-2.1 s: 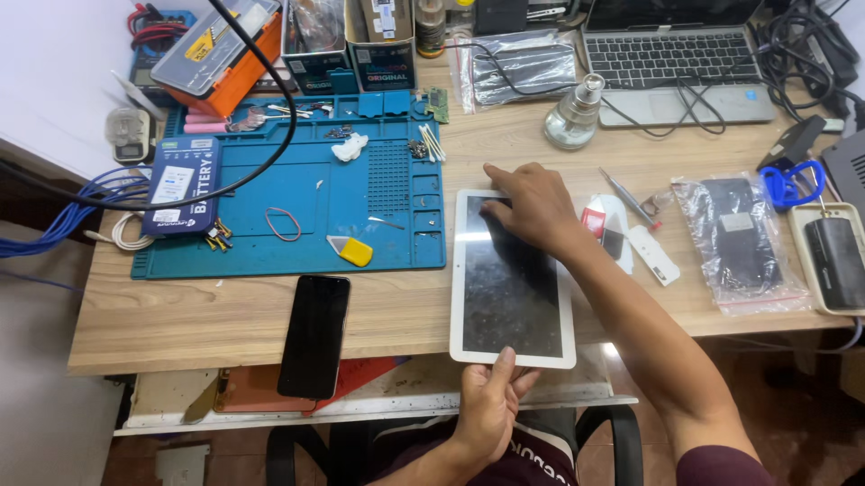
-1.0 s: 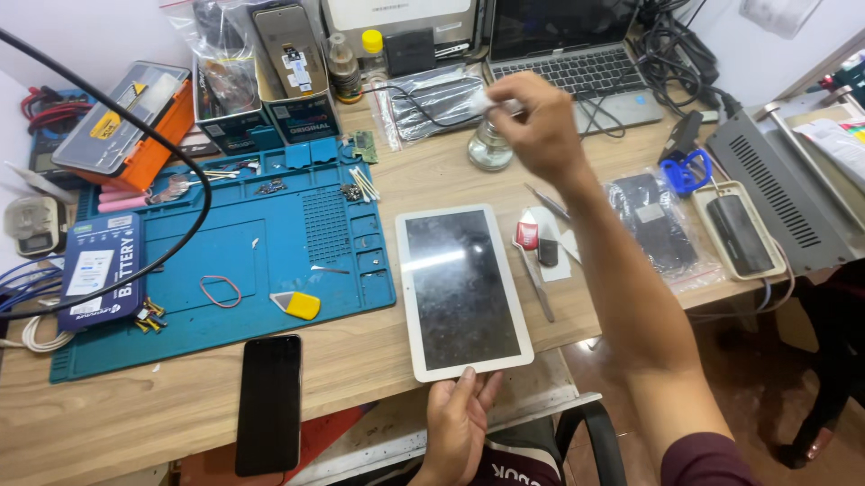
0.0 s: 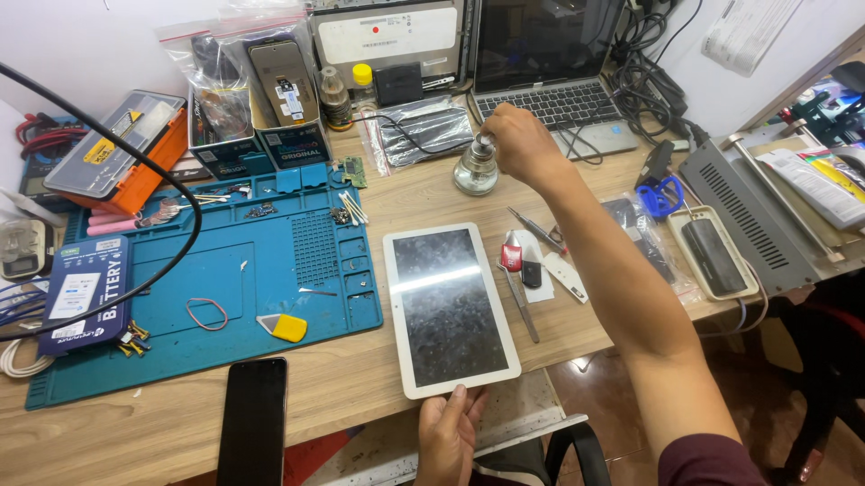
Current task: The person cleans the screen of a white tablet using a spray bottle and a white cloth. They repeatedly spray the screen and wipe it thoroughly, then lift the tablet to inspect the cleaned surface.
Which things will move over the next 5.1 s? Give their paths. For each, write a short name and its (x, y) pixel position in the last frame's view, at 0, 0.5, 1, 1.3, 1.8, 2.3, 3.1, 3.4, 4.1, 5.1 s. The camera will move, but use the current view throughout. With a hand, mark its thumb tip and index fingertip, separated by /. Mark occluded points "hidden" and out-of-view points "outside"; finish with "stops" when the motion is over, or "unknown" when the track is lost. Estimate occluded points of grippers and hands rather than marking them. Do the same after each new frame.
white tablet: (451, 309) (451, 310) (447, 307) (442, 309) (440, 310) (433, 316) stops
small white cloth: hidden hidden (484, 164) (469, 248) (442, 306) (436, 323) (434, 305) (424, 337) (423, 329) (438, 294)
left hand: (461, 386)/(464, 360) (460, 386)/(464, 360) (457, 384)/(468, 360) (455, 389)/(465, 397) (449, 391)/(478, 395) (441, 400)/(466, 412) (429, 407)/(394, 373) stops
right hand: (510, 143)/(487, 134) (509, 140)/(484, 131) (490, 156)/(485, 156) (467, 245)/(472, 239) (453, 313)/(444, 307) (449, 332)/(438, 325) (445, 311)/(435, 313) (437, 351)/(426, 343) (437, 342)/(429, 338) (457, 295)/(443, 300)

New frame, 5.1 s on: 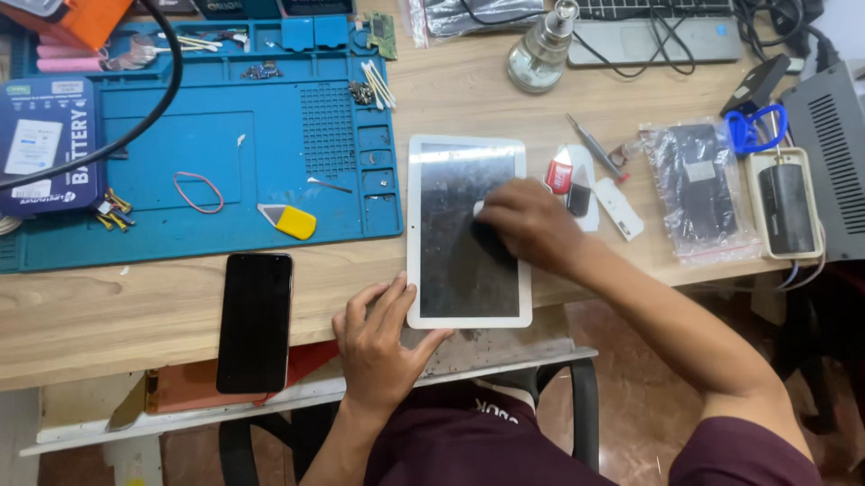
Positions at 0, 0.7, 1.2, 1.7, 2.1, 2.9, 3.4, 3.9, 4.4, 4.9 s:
small white cloth: (478, 208) (477, 232) (447, 265) (429, 270) (424, 216) hidden hidden (426, 301) (443, 262) (437, 275)
left hand: (451, 328)/(416, 290) (451, 329)/(414, 290) (451, 329)/(415, 292) (453, 331)/(400, 274) (451, 330)/(382, 265) stops
right hand: (497, 212)/(482, 216) (489, 236)/(478, 241) (459, 276)/(449, 273) (438, 279)/(431, 277) (429, 222)/(432, 227) (423, 285)/(419, 291) (424, 291)/(415, 298) (427, 330)/(433, 316) (448, 271)/(445, 270) (440, 286)/(438, 283)

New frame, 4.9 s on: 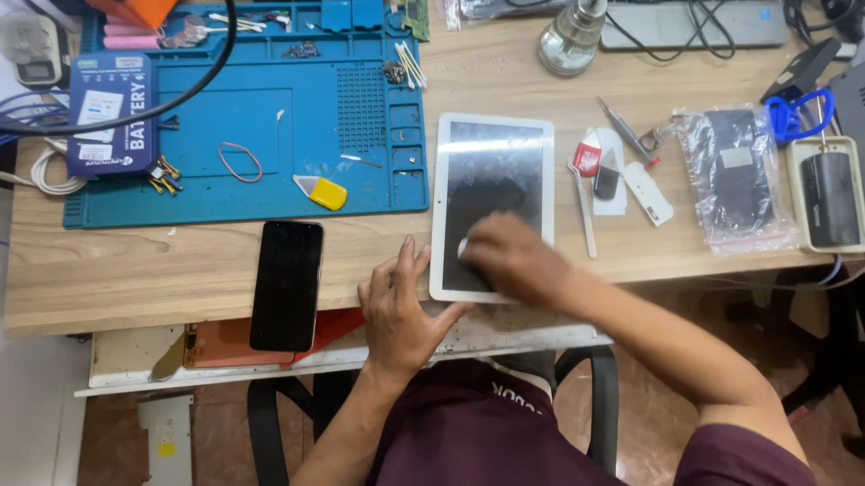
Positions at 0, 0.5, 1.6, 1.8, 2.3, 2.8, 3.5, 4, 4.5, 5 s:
small white cloth: (464, 248) (438, 292) hidden hidden hidden (429, 251) hidden hidden hidden hidden
left hand: (476, 306)/(411, 239) (470, 300)/(415, 240) (471, 307)/(399, 240) (469, 308)/(411, 248) (471, 301)/(439, 267) stops
right hand: (466, 258)/(464, 257) (440, 295)/(445, 295) (437, 240)/(441, 242) (442, 221)/(443, 220) (438, 221)/(445, 225) (434, 258)/(439, 264) (435, 221)/(440, 226) (441, 162)/(449, 174) (455, 113)/(446, 123) (462, 127)/(441, 137)

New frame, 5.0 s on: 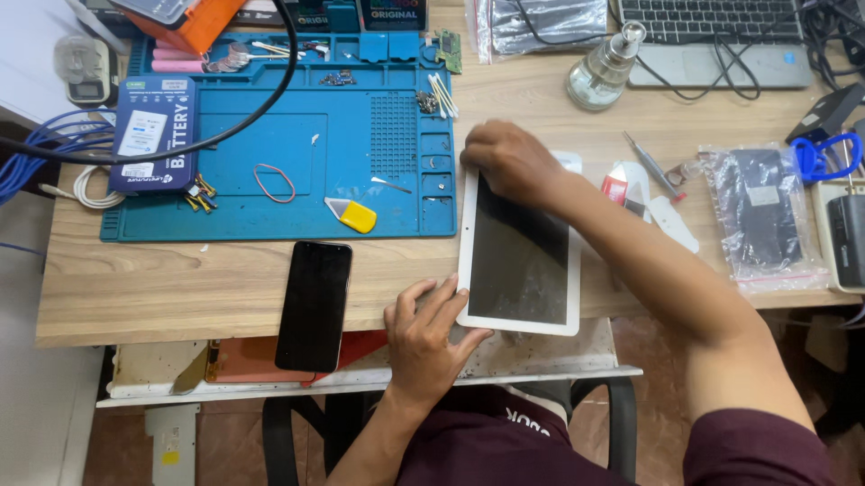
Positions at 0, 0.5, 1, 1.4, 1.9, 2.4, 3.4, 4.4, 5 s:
right hand: (490, 155)/(469, 164) (484, 159)/(468, 168) (481, 149)/(470, 157) (469, 157)/(465, 165) (492, 143)/(485, 152) (505, 161)/(484, 167) (490, 177)/(479, 185) (490, 192)/(486, 200) (522, 160)/(516, 164)

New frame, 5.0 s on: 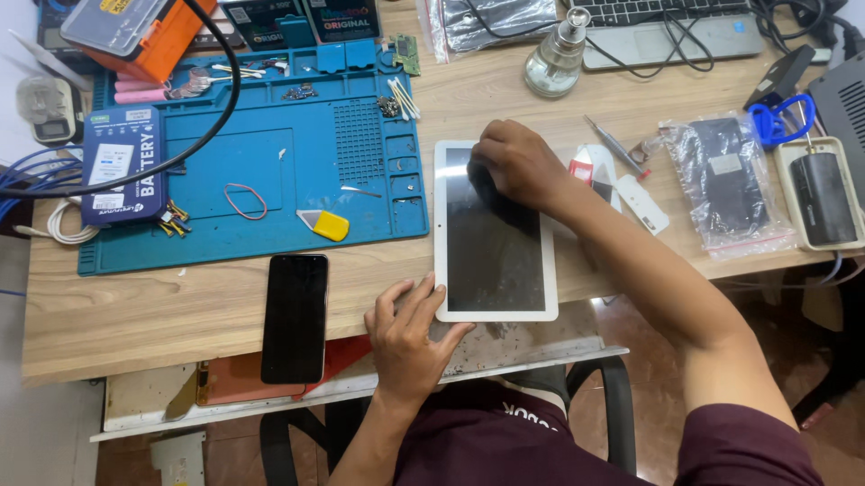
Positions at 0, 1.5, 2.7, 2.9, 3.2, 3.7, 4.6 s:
right hand: (486, 155)/(481, 160) (490, 186)/(472, 192) (455, 238)/(455, 247) (465, 175)/(469, 183) (465, 153)/(468, 161) (462, 259)/(461, 261) (457, 252)/(459, 256)

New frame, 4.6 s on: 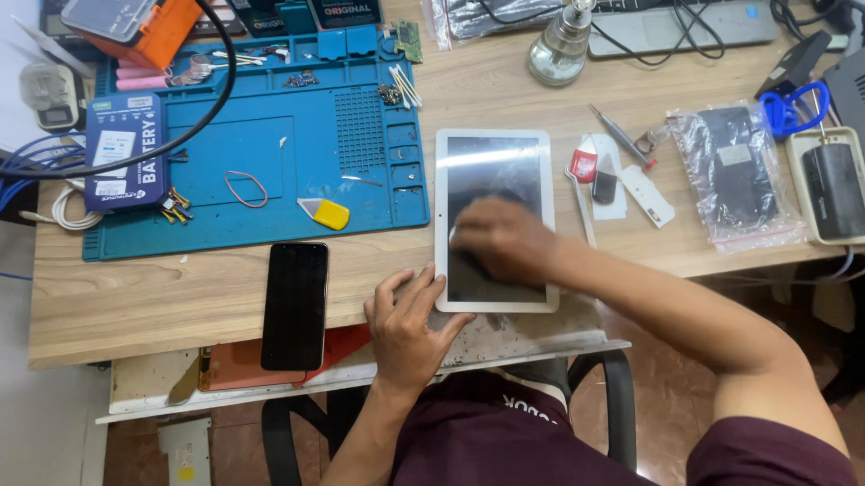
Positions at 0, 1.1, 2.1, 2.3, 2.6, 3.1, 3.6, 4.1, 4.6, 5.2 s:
white tablet: (496, 220) (496, 219) (496, 213) (500, 209) (502, 196) stops
small white cloth: (453, 234) (457, 227) (470, 235) (483, 207) (469, 235) (461, 250) (460, 247) (459, 244) (458, 241) (461, 263)
left hand: (473, 314)/(443, 281) (472, 314)/(440, 283) (475, 309)/(444, 276) (480, 300)/(445, 269) (479, 288)/(446, 257) (475, 281)/(446, 254) (481, 287)/(446, 258) (469, 284)/(447, 256) (466, 290)/(447, 253) (473, 291)/(448, 255)
right hand: (458, 242)/(461, 246) (463, 230)/(462, 239) (476, 241)/(475, 246) (489, 210)/(485, 215) (473, 240)/(472, 247) (466, 254)/(472, 265) (466, 266)/(472, 271) (455, 281)/(468, 274) (466, 242)/(471, 246) (459, 274)/(476, 275)

